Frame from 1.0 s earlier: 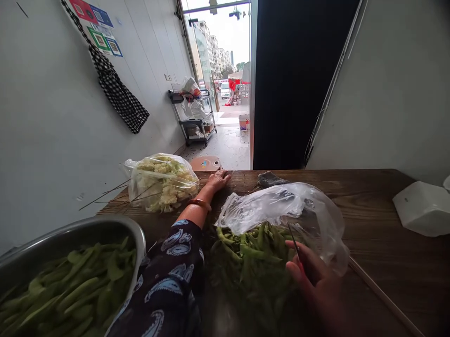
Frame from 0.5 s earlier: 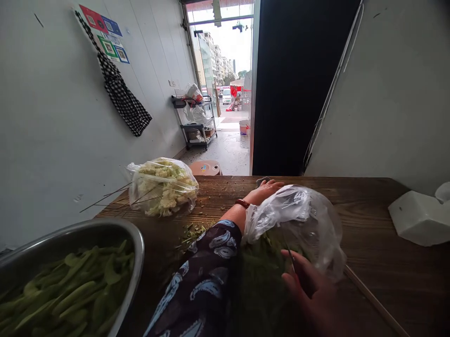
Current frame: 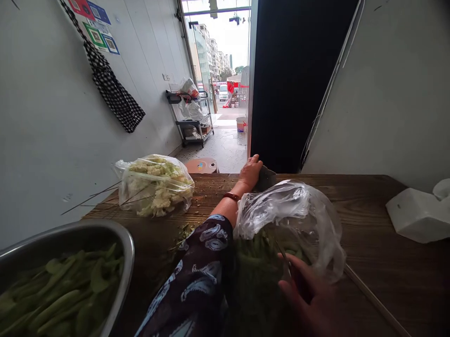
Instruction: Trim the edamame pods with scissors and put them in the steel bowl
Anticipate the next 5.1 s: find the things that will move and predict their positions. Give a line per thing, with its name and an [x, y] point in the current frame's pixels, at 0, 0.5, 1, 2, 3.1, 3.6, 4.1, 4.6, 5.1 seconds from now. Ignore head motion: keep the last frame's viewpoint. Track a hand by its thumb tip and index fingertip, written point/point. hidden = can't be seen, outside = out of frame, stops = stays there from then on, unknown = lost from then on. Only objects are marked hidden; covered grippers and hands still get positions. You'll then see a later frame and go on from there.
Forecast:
red-handled scissors: [290, 272] [285, 270] [284, 273] hidden [322, 257] [317, 260] [311, 263] [291, 278] [271, 269]
dark grey cloth: [265, 177] [224, 179] [200, 209] [207, 210] stops
pile of untrimmed edamame pods: [260, 257] [260, 257] [260, 257] [261, 282] [259, 283] [250, 261] stops
left hand: [258, 172]/[263, 168] [232, 181]/[227, 174] [231, 219]/[229, 212] [277, 256]/[274, 233] [270, 323]/[278, 295] outside [221, 303]/[226, 306] [206, 281]/[212, 271] [217, 291]/[230, 273]

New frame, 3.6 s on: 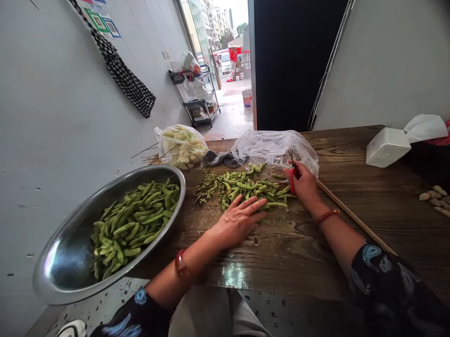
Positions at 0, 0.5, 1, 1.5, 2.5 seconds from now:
red-handled scissors: [292, 175] [288, 176] [274, 184] [263, 185] [288, 179]
left hand: [257, 227]/[271, 219] [232, 189]/[235, 192] [223, 190]/[226, 187] [231, 196]/[238, 188] [250, 204]/[248, 197]
right hand: [284, 169]/[288, 161] [279, 174]/[285, 165] [267, 189]/[271, 174] [259, 186]/[263, 175] [276, 179]/[282, 167]

